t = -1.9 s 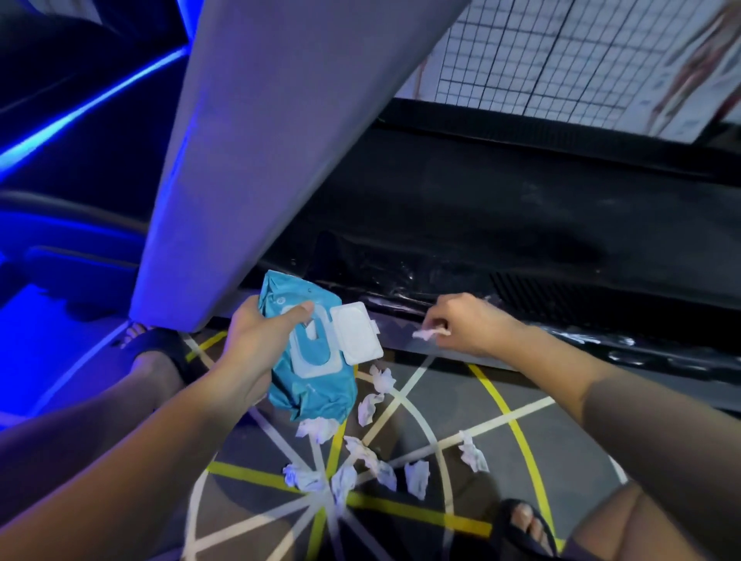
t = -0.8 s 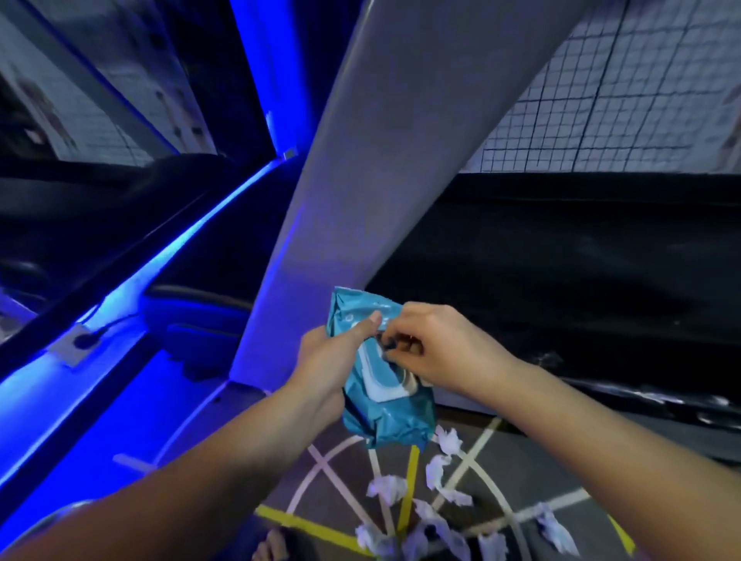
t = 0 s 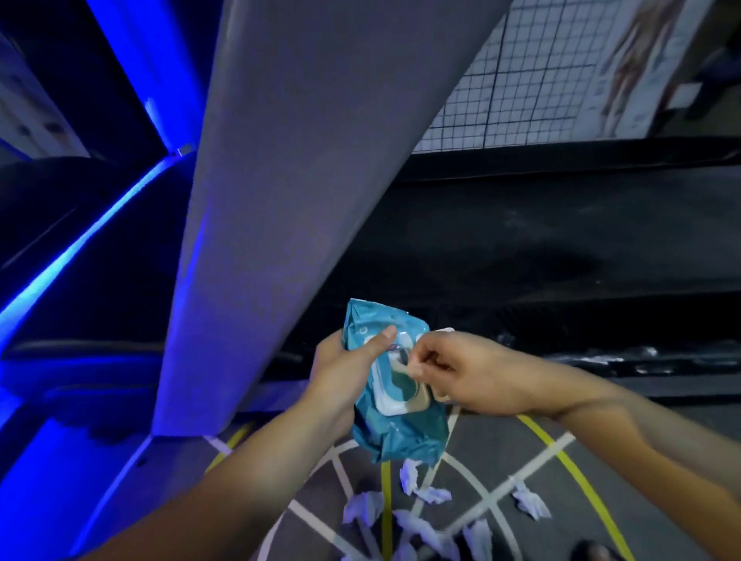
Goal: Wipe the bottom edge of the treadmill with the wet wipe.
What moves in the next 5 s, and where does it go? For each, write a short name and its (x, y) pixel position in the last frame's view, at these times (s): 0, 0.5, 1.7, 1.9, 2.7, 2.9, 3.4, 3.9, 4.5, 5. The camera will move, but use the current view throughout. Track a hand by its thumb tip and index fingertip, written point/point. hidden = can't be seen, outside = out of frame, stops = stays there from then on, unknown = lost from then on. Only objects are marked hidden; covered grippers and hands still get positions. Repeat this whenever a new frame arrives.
teal wet wipe pack: (394, 382) (376, 409) (313, 465) (300, 470) (299, 440) (298, 434) (335, 421) (348, 423) (381, 415) (376, 424)
white wet wipe: (402, 364) (441, 360) (384, 276) (371, 333) (380, 319) (385, 318) (422, 321) (451, 334) (510, 333) (523, 317)
left hand: (392, 333)/(390, 334) (378, 363)/(371, 361) (324, 414)/(322, 412) (308, 417)/(306, 415) (302, 393)/(301, 388) (304, 388)/(302, 385) (340, 373)/(339, 372) (355, 374)/(350, 374) (388, 365)/(383, 363) (383, 374)/(380, 372)
right hand: (407, 368)/(415, 380) (505, 337)/(478, 349) (394, 259)/(377, 279) (372, 363)/(373, 368) (358, 360)/(363, 319) (367, 364)/(374, 321) (403, 365)/(417, 325) (459, 358)/(450, 339) (516, 350)/(496, 348) (551, 312)/(528, 309)

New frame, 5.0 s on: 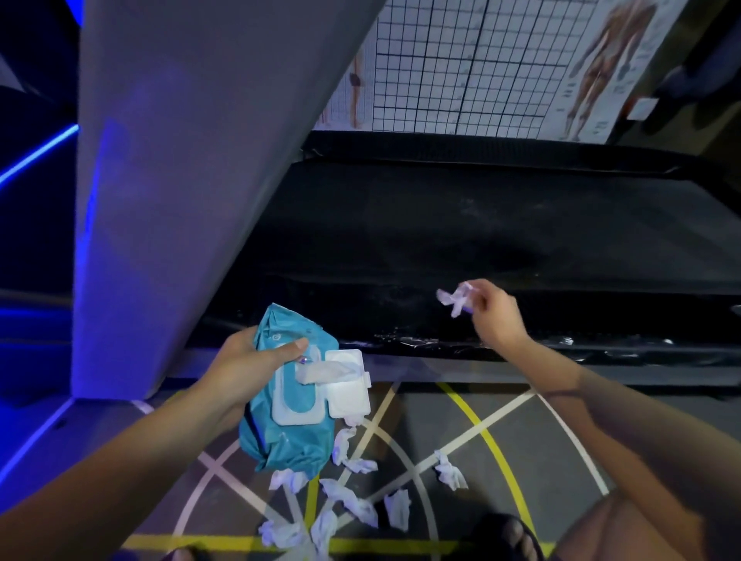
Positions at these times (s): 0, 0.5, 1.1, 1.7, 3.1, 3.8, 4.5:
teal wet wipe pack: (293, 391) (254, 425) (237, 430) (242, 408) (273, 408) (298, 396) (300, 389)
white wet wipe: (455, 300) (405, 322) (349, 333) (317, 326) (399, 336) (379, 343) (408, 335)
left hand: (305, 343)/(304, 341) (270, 374)/(272, 373) (253, 380)/(252, 378) (253, 361)/(250, 357) (283, 366)/(278, 363) (305, 352)/(302, 354) (305, 347)/(303, 346)
right hand: (481, 296)/(461, 292) (413, 343)/(394, 329) (352, 336)/(341, 328) (336, 357)/(321, 342) (407, 360)/(395, 346) (398, 355)/(386, 352) (435, 368)/(418, 357)

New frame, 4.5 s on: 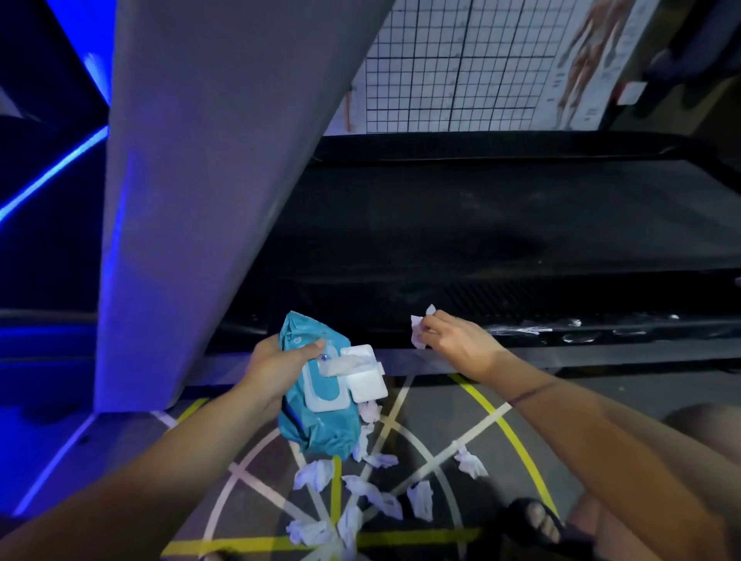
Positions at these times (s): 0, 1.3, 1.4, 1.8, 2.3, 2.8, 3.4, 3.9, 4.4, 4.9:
teal wet wipe pack: (321, 385) (411, 361) (402, 361) (349, 349) (384, 329) (397, 328) (401, 331) (403, 334) (423, 333) (435, 339)
white wet wipe: (420, 327) (499, 359) (500, 359) (461, 339) (499, 331) (500, 324) (481, 318) (526, 317) (493, 326) (568, 325)
left hand: (323, 344)/(320, 343) (410, 318)/(406, 318) (402, 316)/(396, 317) (349, 306)/(342, 309) (387, 293)/(382, 292) (405, 293)/(399, 291) (407, 299)/(402, 298) (410, 300)/(405, 301) (434, 299)/(429, 297) (446, 304)/(441, 305)
right hand: (449, 358)/(432, 348) (505, 364)/(517, 377) (501, 360)/(512, 374) (460, 342)/(468, 347) (509, 333)/(515, 344) (499, 323)/(512, 332) (505, 348)/(494, 332) (550, 336)/(534, 322) (518, 361)/(497, 349) (585, 349)/(566, 342)

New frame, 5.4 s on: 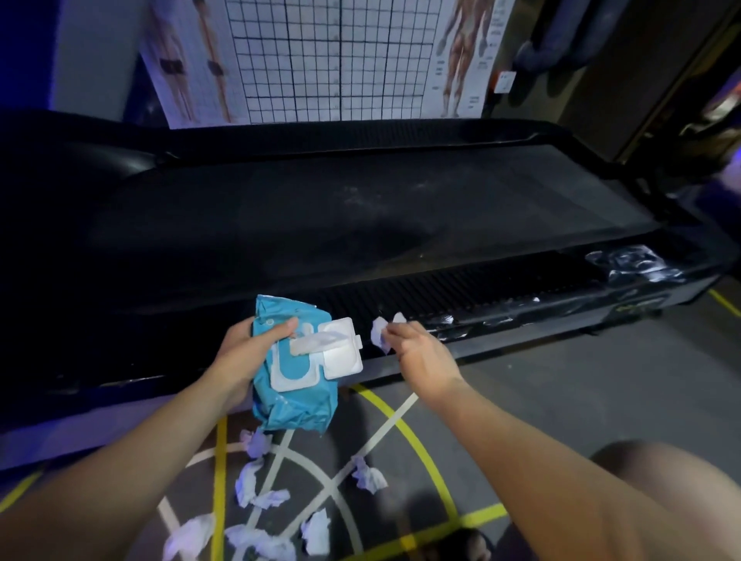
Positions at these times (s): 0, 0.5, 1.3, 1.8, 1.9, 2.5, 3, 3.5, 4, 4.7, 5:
teal wet wipe pack: (293, 364) (296, 363) (226, 389) (202, 397) (204, 393) (304, 370) (300, 374) (308, 365) (254, 374) (202, 388) (231, 390)
white wet wipe: (383, 332) (449, 314) (372, 345) (458, 322) (471, 325) (460, 351) (426, 317) (482, 315) (423, 352) (404, 347) (443, 334)
left hand: (298, 323)/(297, 321) (298, 320)/(298, 321) (219, 341)/(216, 342) (193, 350)/(190, 351) (196, 346)/(193, 346) (296, 324)/(293, 325) (297, 329)/(291, 327) (305, 323)/(300, 320) (245, 326)/(240, 321) (191, 338)/(187, 335) (223, 342)/(218, 339)
right hand: (408, 355)/(385, 342) (467, 339)/(447, 334) (382, 348)/(377, 341) (465, 330)/(464, 328) (482, 329)/(479, 336) (475, 365)/(464, 364) (441, 354)/(422, 333) (502, 338)/(482, 325) (424, 347)/(419, 360) (407, 345)/(410, 346) (450, 331)/(445, 331)

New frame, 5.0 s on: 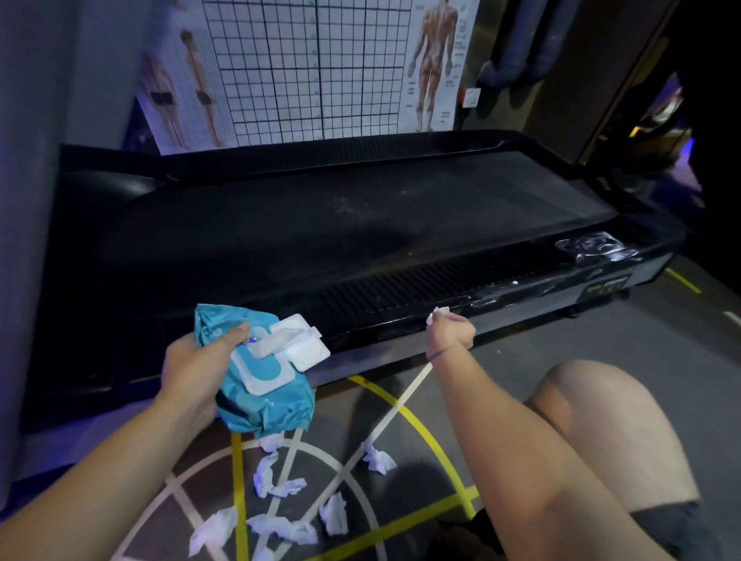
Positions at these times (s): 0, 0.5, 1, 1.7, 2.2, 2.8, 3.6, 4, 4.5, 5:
teal wet wipe pack: (258, 368) (290, 356) (319, 347) (323, 339) (346, 328) (294, 340) (273, 333) (349, 313) (397, 295) (419, 291)
white wet wipe: (437, 315) (469, 306) (421, 325) (475, 307) (465, 311) (464, 339) (447, 318) (484, 303) (476, 287) (506, 279)
left hand: (249, 325)/(243, 325) (284, 314)/(278, 314) (313, 307)/(309, 305) (318, 299)/(313, 299) (339, 290)/(333, 289) (293, 297)/(290, 294) (265, 288)/(259, 285) (347, 274)/(341, 270) (392, 260)/(388, 261) (417, 252)/(405, 262)
right hand: (442, 311)/(438, 311) (472, 317)/(467, 307) (422, 321)/(423, 322) (479, 311)/(479, 307) (473, 311)/(473, 309) (467, 339)/(462, 344) (455, 312)/(456, 317) (491, 304)/(485, 301) (477, 293)/(478, 292) (508, 291)/(508, 291)

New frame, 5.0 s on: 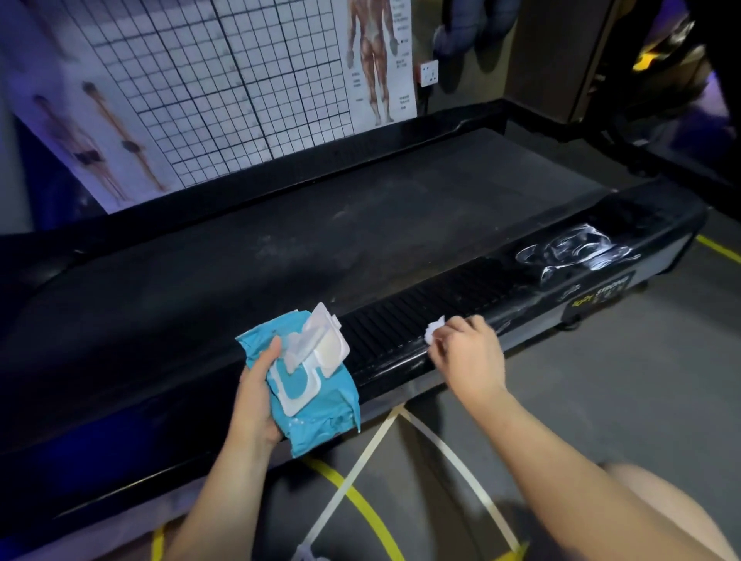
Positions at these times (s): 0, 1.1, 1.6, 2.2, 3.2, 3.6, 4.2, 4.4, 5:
teal wet wipe pack: (301, 381) (300, 261) (351, 256) (311, 281) (343, 276) (334, 277) (332, 276) (346, 272) (347, 275)
white wet wipe: (435, 331) (446, 306) (499, 349) (494, 366) (462, 322) (451, 323) (446, 325) (421, 332) (454, 327)
left hand: (281, 335)/(292, 336) (290, 216)/(282, 212) (332, 202)/(325, 203) (291, 231)/(277, 229) (326, 237)/(314, 236) (320, 244)/(310, 241) (316, 244)/(306, 242) (330, 240)/(320, 238) (330, 243)/(321, 243)
right hand: (438, 347)/(439, 346) (449, 289)/(446, 301) (518, 336)/(500, 342) (508, 353)/(501, 370) (474, 325)/(467, 323) (458, 337)/(447, 339) (452, 331)/(449, 322) (424, 344)/(415, 339) (467, 349)/(449, 333)

